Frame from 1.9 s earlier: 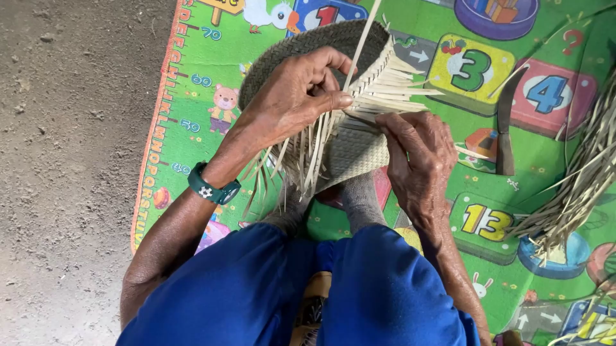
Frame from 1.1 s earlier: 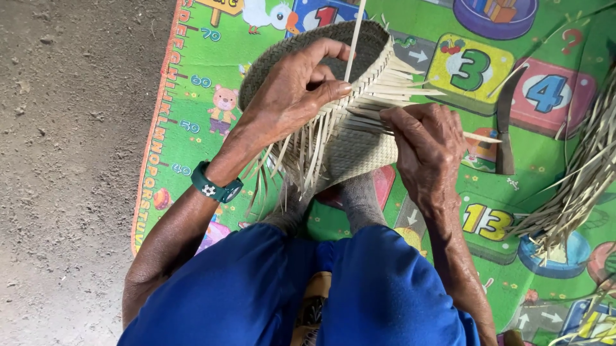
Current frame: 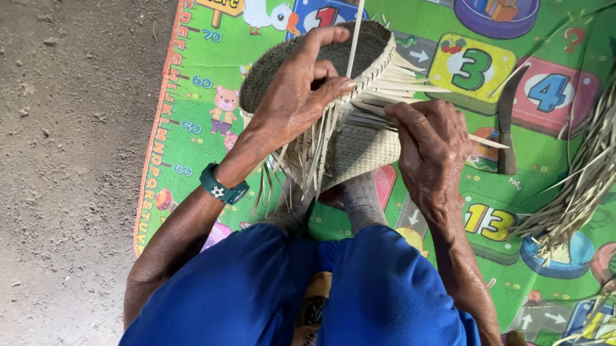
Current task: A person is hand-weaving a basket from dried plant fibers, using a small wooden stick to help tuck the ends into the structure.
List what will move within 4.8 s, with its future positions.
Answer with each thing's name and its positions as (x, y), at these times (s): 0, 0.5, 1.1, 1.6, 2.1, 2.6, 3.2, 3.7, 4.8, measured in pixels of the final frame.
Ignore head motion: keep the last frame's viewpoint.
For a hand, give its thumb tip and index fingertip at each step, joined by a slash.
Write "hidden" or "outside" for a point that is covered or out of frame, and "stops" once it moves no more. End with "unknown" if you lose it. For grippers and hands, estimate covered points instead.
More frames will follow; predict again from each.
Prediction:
small wooden stick: (428, 124) (423, 124) (423, 111) (408, 110) (402, 110) (396, 110) (407, 106) (404, 102) (406, 110)
left hand: (354, 79)/(346, 34) (355, 84)/(359, 67) (366, 87)/(361, 91) (357, 74)/(351, 76) (354, 81)/(351, 85) (341, 56)/(320, 51) (344, 80)/(350, 60) (317, 84)/(320, 86) (307, 93)/(294, 103)
right hand: (395, 112)/(391, 109) (391, 114)/(386, 109) (393, 113)/(389, 106) (385, 104)/(378, 105) (372, 102)/(373, 101) (365, 102)/(366, 103) (365, 101)/(354, 70) (368, 93)/(368, 77) (362, 100)/(372, 103)

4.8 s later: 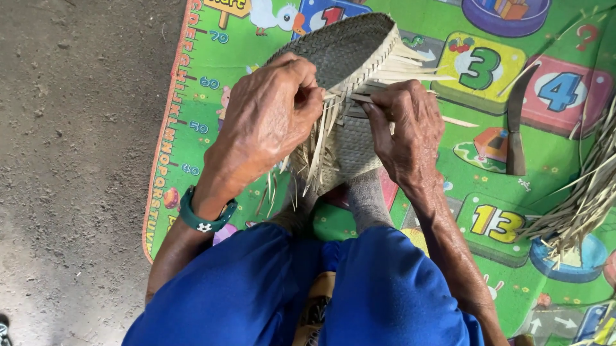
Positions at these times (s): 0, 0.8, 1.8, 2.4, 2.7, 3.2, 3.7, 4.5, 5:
small wooden stick: (412, 110) (413, 113) (414, 113) (419, 117) (405, 121) (389, 119) (387, 119) (387, 120) (398, 124)
left hand: (313, 93)/(300, 102) (314, 97)/(304, 103) (312, 96)/(300, 106) (324, 96)/(313, 100) (321, 94)/(311, 101) (326, 79)/(315, 93) (319, 81)/(308, 93) (338, 86)/(327, 92) (344, 104)/(331, 116)
right hand: (368, 99)/(378, 103) (370, 102)/(384, 106) (363, 104)/(386, 106) (378, 108)/(401, 113) (363, 107)/(396, 122) (351, 116)/(375, 121) (351, 114)/(371, 118) (356, 118)/(374, 118) (378, 116)/(381, 104)

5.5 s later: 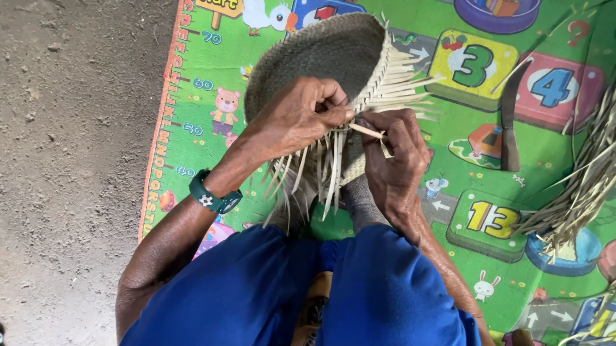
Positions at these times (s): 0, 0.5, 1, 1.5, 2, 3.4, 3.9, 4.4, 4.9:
small wooden stick: (381, 136) (385, 134) (427, 104) (403, 111) (408, 112) (387, 105) (396, 109) (394, 120) (392, 131)
left hand: (351, 111)/(342, 119) (345, 113)/(337, 122) (351, 105)/(338, 117) (351, 117)/(329, 122) (347, 113)/(330, 124) (339, 106)/(327, 119) (337, 113)/(329, 124) (327, 98)/(303, 118) (325, 122)/(313, 129)
right hand: (362, 121)/(364, 117) (375, 131)/(374, 128) (404, 109)/(396, 106) (384, 116)/(386, 115) (390, 114)/(393, 115) (359, 118)/(368, 114) (373, 118)/(378, 119) (495, 131)/(502, 110) (373, 129)/(358, 116)

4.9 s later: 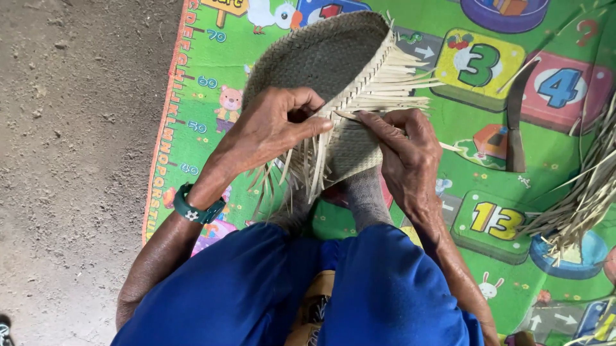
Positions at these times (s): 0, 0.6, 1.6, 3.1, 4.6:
small wooden stick: (397, 131) (406, 133) (412, 131) (431, 109) (405, 111)
left hand: (330, 121)/(318, 128) (323, 129)/(330, 117) (326, 90)/(323, 119) (346, 100)/(322, 124) (346, 84)/(350, 90)
right hand: (378, 129)/(363, 115) (389, 128)/(370, 116) (390, 124)/(369, 115) (391, 117)/(366, 106) (365, 100)/(362, 98)

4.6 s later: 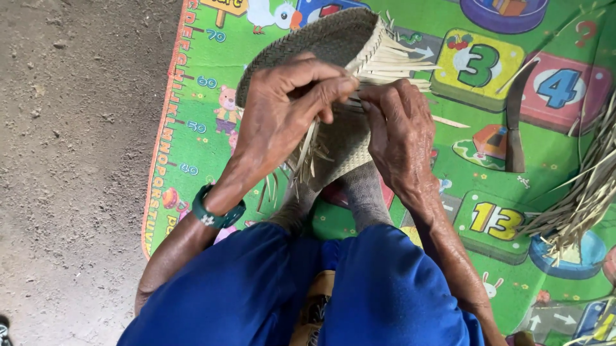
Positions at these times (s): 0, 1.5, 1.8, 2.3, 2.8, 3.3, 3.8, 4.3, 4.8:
woven straw basket: (320, 94) (324, 98) (324, 98) (326, 98) (327, 98) (329, 99) (330, 100) (332, 98) (334, 97)
small wooden stick: (409, 111) (405, 129) stops
left hand: (351, 83)/(354, 89) (313, 109)/(307, 116) (315, 110)/(303, 122) (311, 107)/(302, 119) (316, 103)/(307, 115) (325, 99)/(307, 112) (324, 92)/(328, 101) (318, 101)/(300, 106) (313, 86)/(305, 98)
right hand: (368, 99)/(365, 98) (355, 113)/(367, 114) (351, 116)/(373, 120) (345, 117)/(379, 122) (343, 118)/(383, 123) (345, 118)/(385, 123) (349, 123)/(389, 126) stops

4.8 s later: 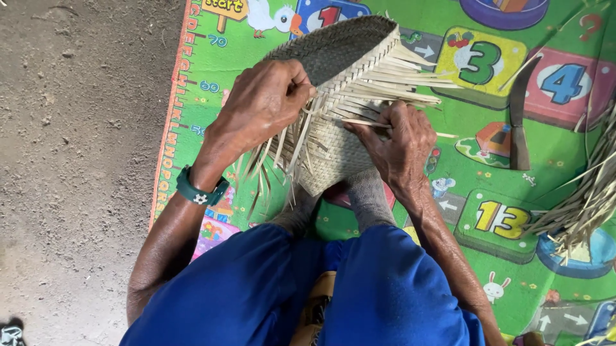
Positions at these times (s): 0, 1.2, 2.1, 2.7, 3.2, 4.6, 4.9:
small wooden stick: (400, 128) (389, 150) (395, 148) (401, 141) (405, 139) (413, 143) (416, 143)
left hand: (309, 87)/(302, 100) (348, 123)/(362, 81) (355, 128)/(383, 84) (349, 116)/(366, 82) (346, 132)/(358, 71) (338, 93)/(322, 122) (340, 91)/(322, 121)
right hand: (344, 125)/(385, 127) (367, 128)/(366, 125) (375, 137)/(374, 134) (394, 141)/(395, 133) (399, 137)/(400, 130) (382, 131)/(372, 124) (383, 130)/(372, 127)

